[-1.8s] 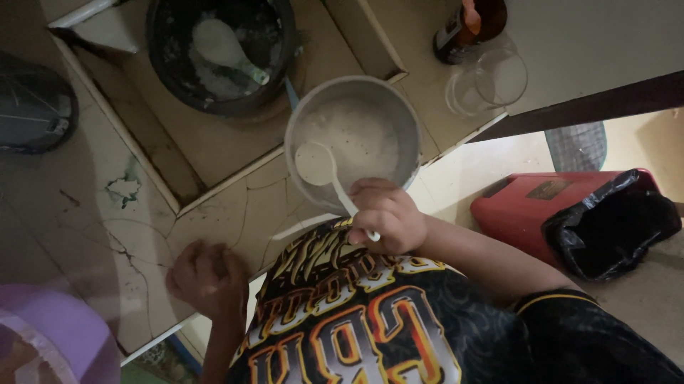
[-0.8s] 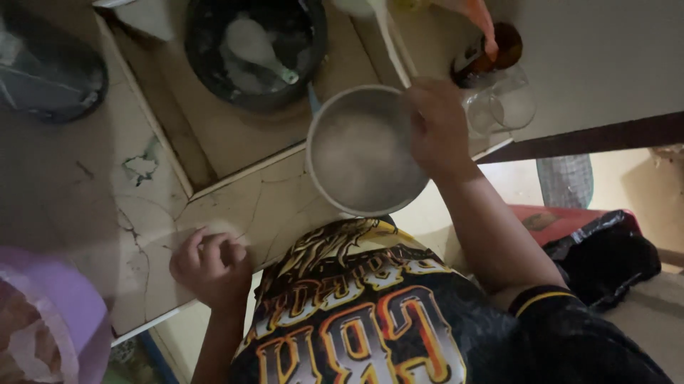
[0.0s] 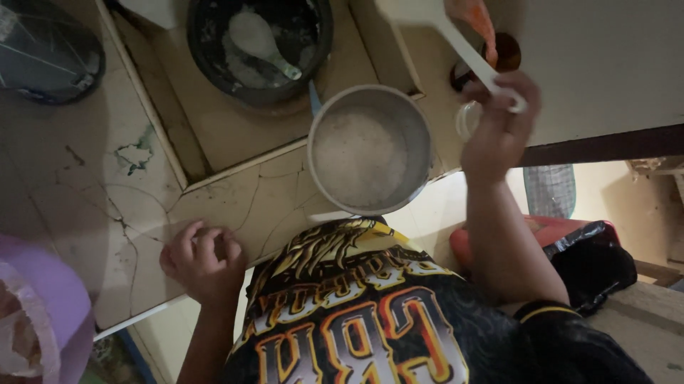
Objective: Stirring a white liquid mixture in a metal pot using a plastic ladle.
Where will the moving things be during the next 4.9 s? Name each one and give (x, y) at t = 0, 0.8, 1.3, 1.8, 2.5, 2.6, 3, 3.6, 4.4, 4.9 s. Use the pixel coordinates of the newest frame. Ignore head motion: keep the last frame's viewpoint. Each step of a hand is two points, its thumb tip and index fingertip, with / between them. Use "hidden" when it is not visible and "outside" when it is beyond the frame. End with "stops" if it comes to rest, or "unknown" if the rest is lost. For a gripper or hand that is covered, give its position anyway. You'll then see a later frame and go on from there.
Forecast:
white plastic ladle: (454, 41) (421, 149) (400, 130) (383, 123) (368, 130) (367, 134) stops
right hand: (505, 94)/(501, 81) (455, 123)/(455, 125) (442, 108)/(439, 109) (442, 117)/(433, 112) (417, 140)/(414, 134) (411, 130)/(410, 127) (408, 133)/(403, 129) (411, 141)/(404, 133) (415, 145)/(407, 133) (411, 133)/(404, 130)

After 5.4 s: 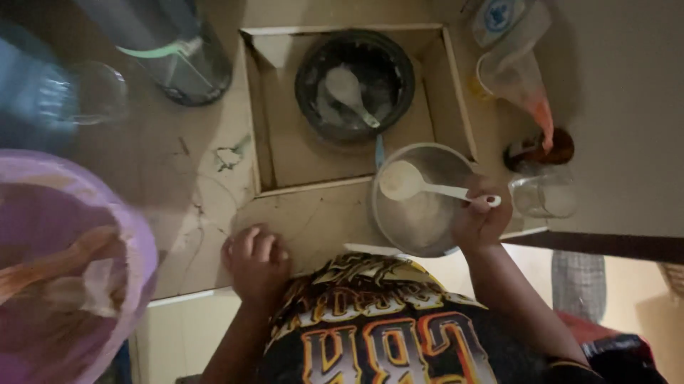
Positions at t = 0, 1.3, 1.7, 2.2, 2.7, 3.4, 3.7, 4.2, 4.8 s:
white plastic ladle: (431, 189) (410, 189) (458, 173) (477, 93) (538, 114) (472, 181) (463, 187) (452, 180) (422, 166)
right hand: (477, 196)/(472, 189) (438, 208)/(438, 196) (540, 185)/(525, 182) (487, 142)/(481, 135) (611, 183)/(599, 164) (540, 188)/(525, 183) (511, 178)/(501, 180) (487, 170)/(483, 172) (465, 163)/(459, 162)

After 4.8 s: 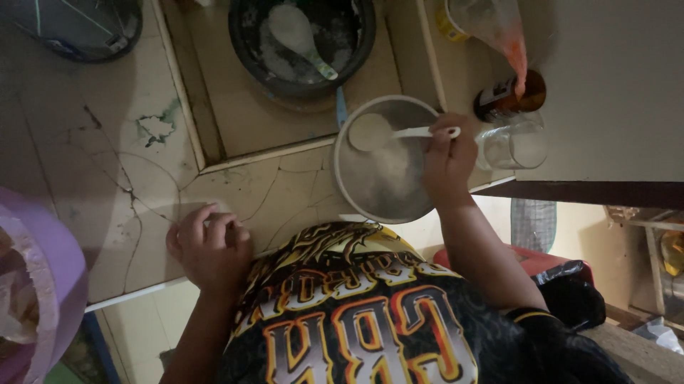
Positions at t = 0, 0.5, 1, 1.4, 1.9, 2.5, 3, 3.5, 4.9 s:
white plastic ladle: (398, 133) (418, 138) (439, 140) (434, 146) (431, 169) (419, 140) (387, 174) (416, 150) (415, 135)
left hand: (236, 227)/(231, 221) (233, 224)/(229, 219) (232, 224)/(228, 219) (229, 222)/(225, 219) (231, 223)/(226, 219) (231, 223)/(228, 220) (234, 222)/(230, 218) (231, 224)/(229, 219) (231, 164)/(205, 142)
right hand: (445, 128)/(438, 127) (444, 152)/(441, 149) (459, 157)/(455, 149) (450, 157)/(446, 153) (462, 160)/(449, 164) (457, 155)/(445, 155) (427, 167)/(417, 169) (472, 158)/(463, 158) (440, 144)/(439, 135)

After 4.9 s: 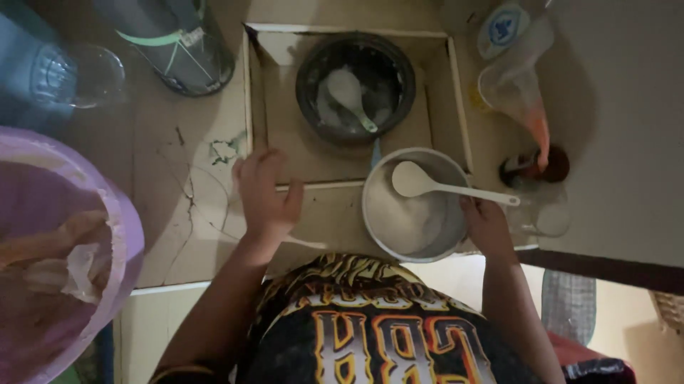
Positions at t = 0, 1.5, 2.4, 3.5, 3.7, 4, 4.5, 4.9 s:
white plastic ladle: (444, 188) (427, 60) (426, 36) (382, 40) (377, 39) (365, 49) (363, 51) (356, 48)
silver metal pot: (417, 205) (407, 71) (393, 45) (363, 43) (361, 44) (351, 58) (354, 68) (357, 72)
left hand: (293, 177)/(280, 155) outside (299, 149)/(297, 137) (257, 259)/(256, 240) stops
right hand: (466, 198)/(465, 192) (450, 72)/(444, 72) (446, 59)/(451, 52) (406, 63)/(403, 54) (404, 61)/(400, 51) (396, 59)/(389, 54) (397, 38)/(405, 44) (383, 20)/(393, 15)

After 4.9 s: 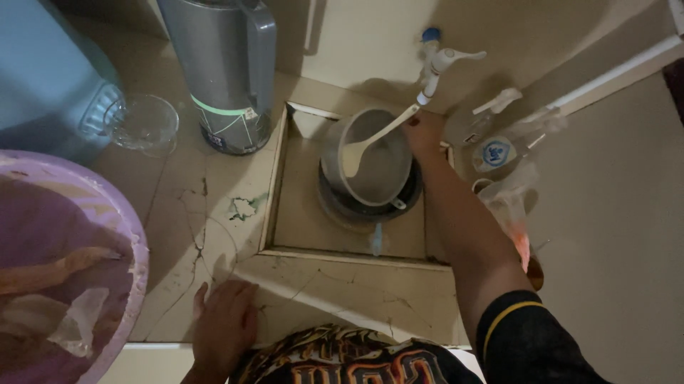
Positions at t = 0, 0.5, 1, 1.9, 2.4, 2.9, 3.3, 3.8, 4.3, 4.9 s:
white plastic ladle: (374, 139) (380, 167) (377, 153) (379, 156) (378, 159) (391, 147) (390, 151) (385, 140) (379, 146) (382, 167)
silver metal pot: (371, 157) (366, 159) (373, 160) (369, 161) (375, 158) (388, 147) (387, 147) (384, 140) (377, 146) (381, 155)
left hand: (249, 308)/(252, 287) (253, 309)/(252, 286) (256, 309)/(254, 283) (256, 307)/(253, 283) (257, 308)/(254, 285) (261, 301)/(259, 284) stops
right hand: (400, 123)/(409, 121) (402, 156)/(406, 149) (398, 126)/(405, 123) (401, 134)/(405, 125) (411, 160)/(417, 154) (426, 156)/(431, 156) (424, 152)/(432, 152) (422, 132)/(430, 134) (415, 126)/(420, 126) (418, 149)/(424, 144)

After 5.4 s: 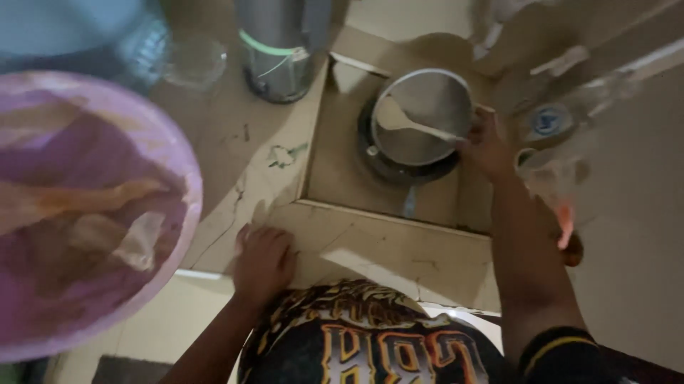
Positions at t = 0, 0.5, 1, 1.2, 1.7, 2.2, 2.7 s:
white plastic ladle: (414, 126) (392, 153) stops
clear drinking glass: (549, 302) (549, 302) (549, 302) (549, 302) (549, 302) (549, 302) (531, 295)
left hand: (292, 255)/(290, 243) (286, 244)/(280, 225) (277, 241)/(276, 218) (276, 240)/(278, 220) (310, 233)/(308, 219) (303, 230)/(298, 218) (356, 235)/(356, 223)
right hand: (454, 144)/(477, 109) (464, 166)/(476, 159) (467, 235)/(480, 224) (463, 250)/(479, 237) (453, 268)/(456, 258) (512, 298)/(562, 325) (495, 299)/(528, 309)

